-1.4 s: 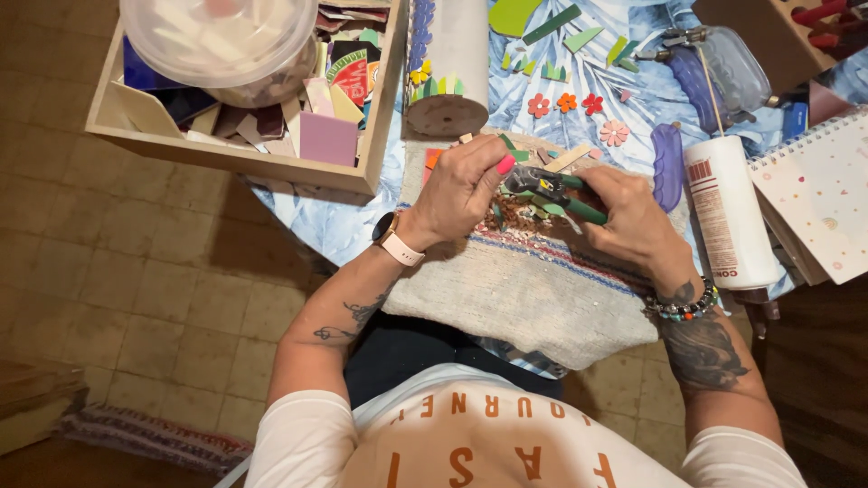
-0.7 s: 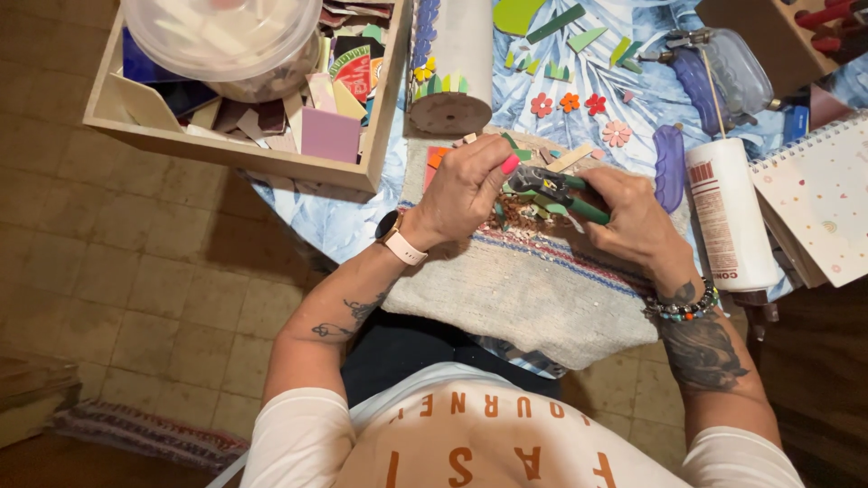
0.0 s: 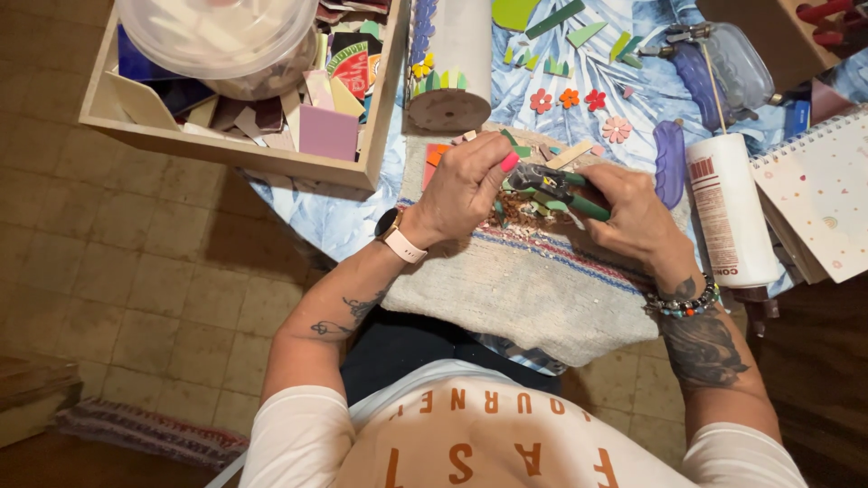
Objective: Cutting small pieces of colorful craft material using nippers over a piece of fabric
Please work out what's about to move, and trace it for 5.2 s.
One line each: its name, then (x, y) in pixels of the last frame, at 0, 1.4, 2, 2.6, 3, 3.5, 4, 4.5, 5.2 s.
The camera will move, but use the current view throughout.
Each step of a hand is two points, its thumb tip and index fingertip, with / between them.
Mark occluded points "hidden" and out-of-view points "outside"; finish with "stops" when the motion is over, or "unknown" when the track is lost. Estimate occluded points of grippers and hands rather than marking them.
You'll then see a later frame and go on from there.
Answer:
green-handled tile nippers: (556, 184) (556, 188) (578, 167) (585, 210) (614, 172) (572, 191) (572, 185) (580, 198) (583, 206)
tiny pink tile piece: hidden hidden (509, 140) (522, 166) (529, 180) (539, 199) (534, 180) (529, 161) hidden
left hand: (511, 159)/(507, 175) (510, 158)/(507, 175) (502, 135)/(518, 163) (517, 140)/(511, 154) (537, 217)/(527, 220) (538, 194)/(542, 213) (534, 178)/(531, 200) (516, 163)/(522, 178) (520, 174)/(519, 184)
right hand: (577, 211)/(571, 182) (576, 211)/(574, 190) (590, 195)/(586, 169) (599, 238)/(605, 201) (555, 220)/(562, 177) (538, 202)/(552, 176) (547, 199)/(561, 167) (606, 232)/(606, 191) (610, 227)/(611, 203)

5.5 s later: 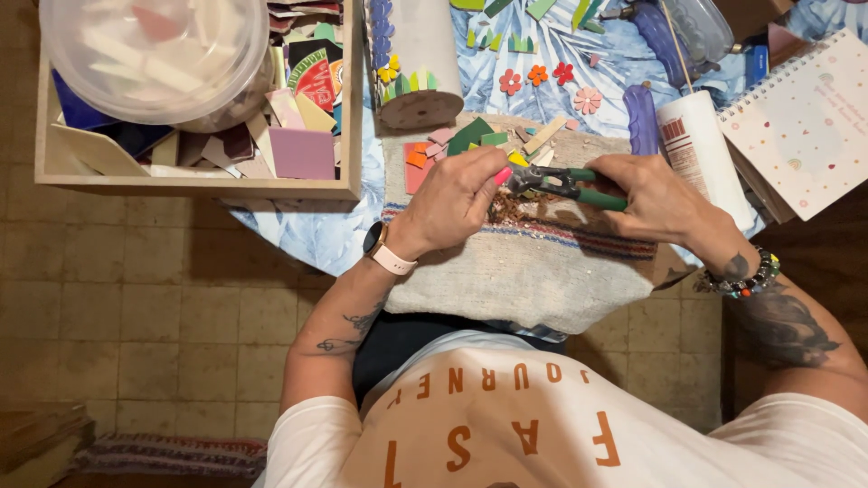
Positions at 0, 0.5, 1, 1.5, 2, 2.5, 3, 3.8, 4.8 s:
green-handled tile nippers: (559, 183) (562, 187) (564, 188) (537, 236) (539, 244) stops
tiny pink tile piece: hidden hidden hidden (511, 177) (519, 191) (527, 185) (599, 58) stops
left hand: (502, 173)/(500, 179) (502, 180)/(502, 186) (503, 180)/(517, 182) (506, 189)/(513, 185) (511, 206)/(520, 194) (516, 203)/(525, 187) (521, 189)/(529, 176) (525, 195)/(528, 186) (522, 202)/(526, 194)
right hand: (599, 200)/(595, 187) (598, 203)/(601, 198) (597, 221)/(591, 195) (545, 272)/(561, 204) (550, 218)/(555, 178) (548, 171)/(541, 162) (607, 59)/(607, 52) stops

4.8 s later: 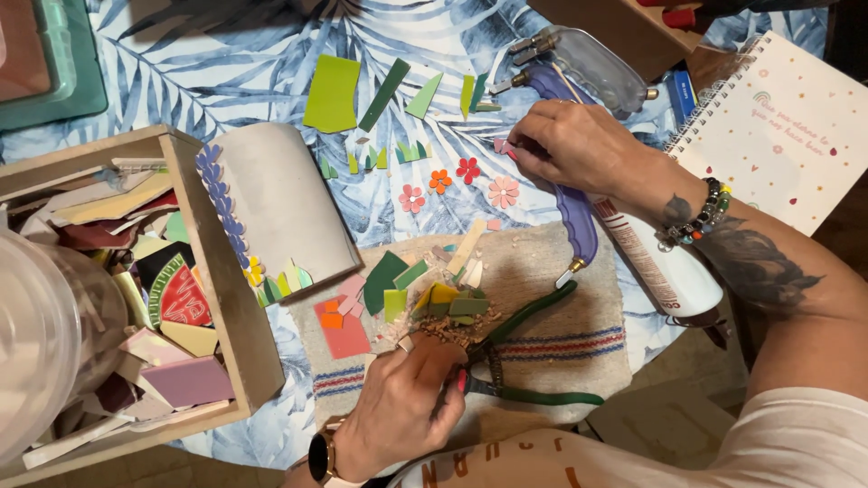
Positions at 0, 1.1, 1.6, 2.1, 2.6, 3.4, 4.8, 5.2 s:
green-handled tile nippers: (503, 365) (503, 365) (503, 365) (503, 365) (496, 358) (605, 346) (538, 340) (566, 324)
left hand: (456, 378)/(459, 364) (457, 379)/(459, 364) (461, 378)/(464, 368) (421, 436)/(428, 416) outside outside (367, 396)/(362, 392) (368, 420)/(372, 401)
right hand: (516, 153)/(518, 138) (511, 152)/(518, 139) (548, 126)/(549, 118) (548, 400)/(541, 389) (521, 430)/(524, 410) (647, 457)/(647, 433) (573, 413)/(586, 392) (576, 386)/(553, 345)

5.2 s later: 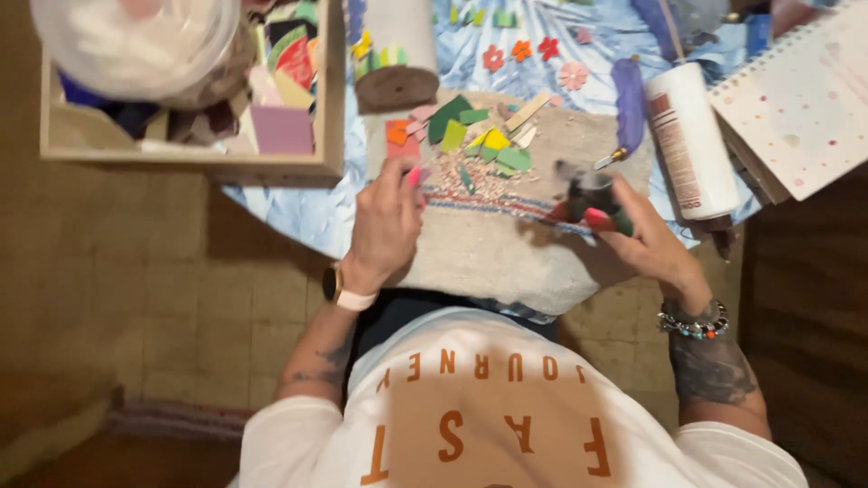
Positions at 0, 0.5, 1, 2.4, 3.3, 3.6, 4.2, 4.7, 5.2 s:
green-handled tile nippers: (591, 198) (550, 176) (513, 187) (511, 185) (513, 182) (510, 186) (508, 194) stops
pink tile strip with beige back: hidden (449, 201) (437, 201) (433, 181) (451, 198) stops
left hand: (416, 176)/(421, 171) (439, 197)/(441, 194) (425, 201)/(438, 194) (426, 196)/(427, 184) (446, 198)/(447, 191) (441, 197)/(445, 183) (443, 197)/(442, 189) stops
right hand: (589, 224)/(580, 186) (576, 210)/(570, 179) (539, 207)/(546, 183) (539, 223)/(532, 188) (553, 207)/(552, 192) (552, 209)/(548, 186) (549, 215)/(547, 196) (549, 213)/(551, 201) (559, 218)/(558, 208)

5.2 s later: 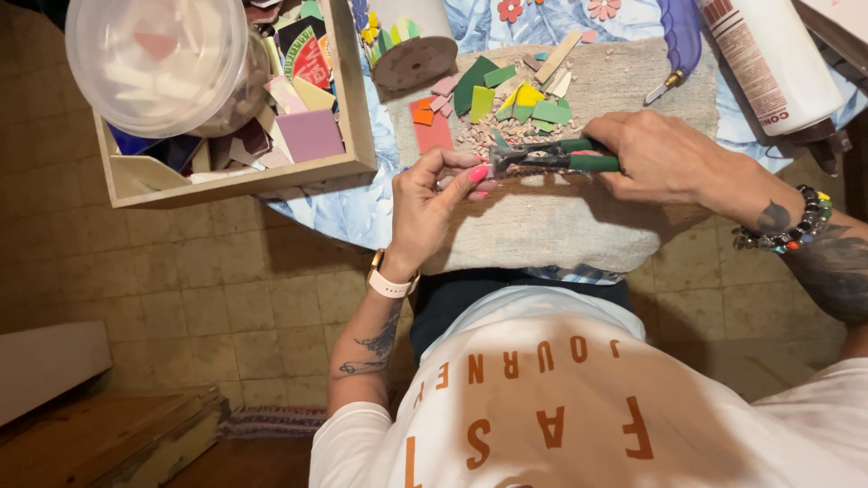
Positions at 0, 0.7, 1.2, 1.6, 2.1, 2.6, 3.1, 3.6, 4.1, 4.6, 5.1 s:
green-handled tile nippers: (548, 156) (547, 153) (547, 150) (549, 152) (551, 149) (558, 155) (551, 167) (561, 158) (573, 148) (567, 156) (565, 166)
pink tile strip with beige back: (484, 171) (481, 170) (479, 164) (474, 169) (510, 164) hidden hidden hidden hidden hidden hidden
left hand: (479, 172)/(478, 166) (475, 171)/(475, 166) (464, 162)/(470, 144) (443, 155)/(490, 134) (473, 172)/(498, 137) (476, 177)/(486, 141) (522, 193)/(525, 169) (519, 173)/(520, 163) (517, 175)/(524, 154) (506, 173)/(506, 157) (503, 173)/(498, 159)
right hand: (610, 169)/(608, 159) (601, 165)/(605, 157) (605, 161)/(609, 157) (589, 158)/(608, 154) (516, 187)/(536, 149) (524, 183)/(546, 157) (530, 196)/(546, 164) (530, 183)/(553, 155) (538, 178)/(550, 158) (557, 176)/(565, 154) (598, 179)/(600, 148)

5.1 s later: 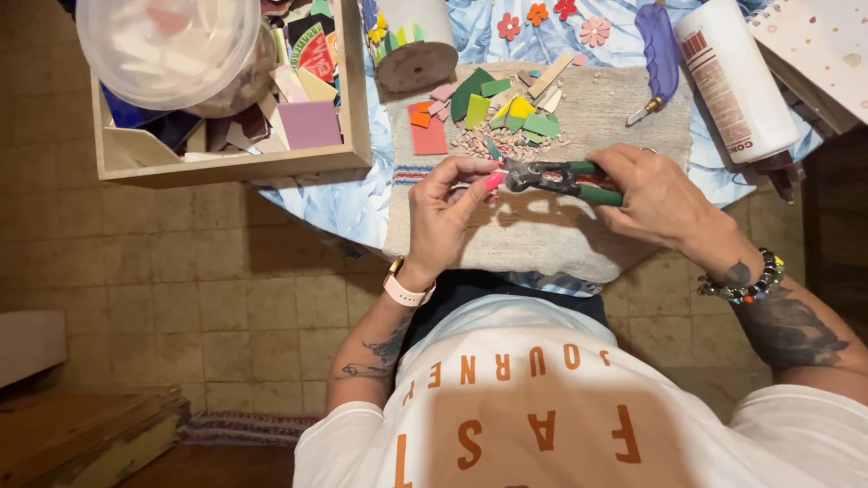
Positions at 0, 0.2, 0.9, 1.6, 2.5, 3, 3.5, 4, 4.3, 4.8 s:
left hand: (500, 176)/(496, 163) (498, 177)/(494, 164) (495, 177)/(492, 166) (488, 177)/(488, 166) (498, 174)/(501, 166) (493, 175)/(498, 170) (493, 185)/(492, 193) (491, 185)/(498, 190) (488, 184)/(501, 186) (491, 182)/(495, 192)
right hand: (586, 193)/(590, 165) (586, 198)/(587, 164) (584, 191)/(588, 172) (584, 192)/(590, 171) (589, 200)/(591, 167) (589, 194)/(591, 175) (596, 202)/(598, 183) (588, 204)/(591, 185) (579, 200)/(592, 186) (588, 211)/(576, 172)

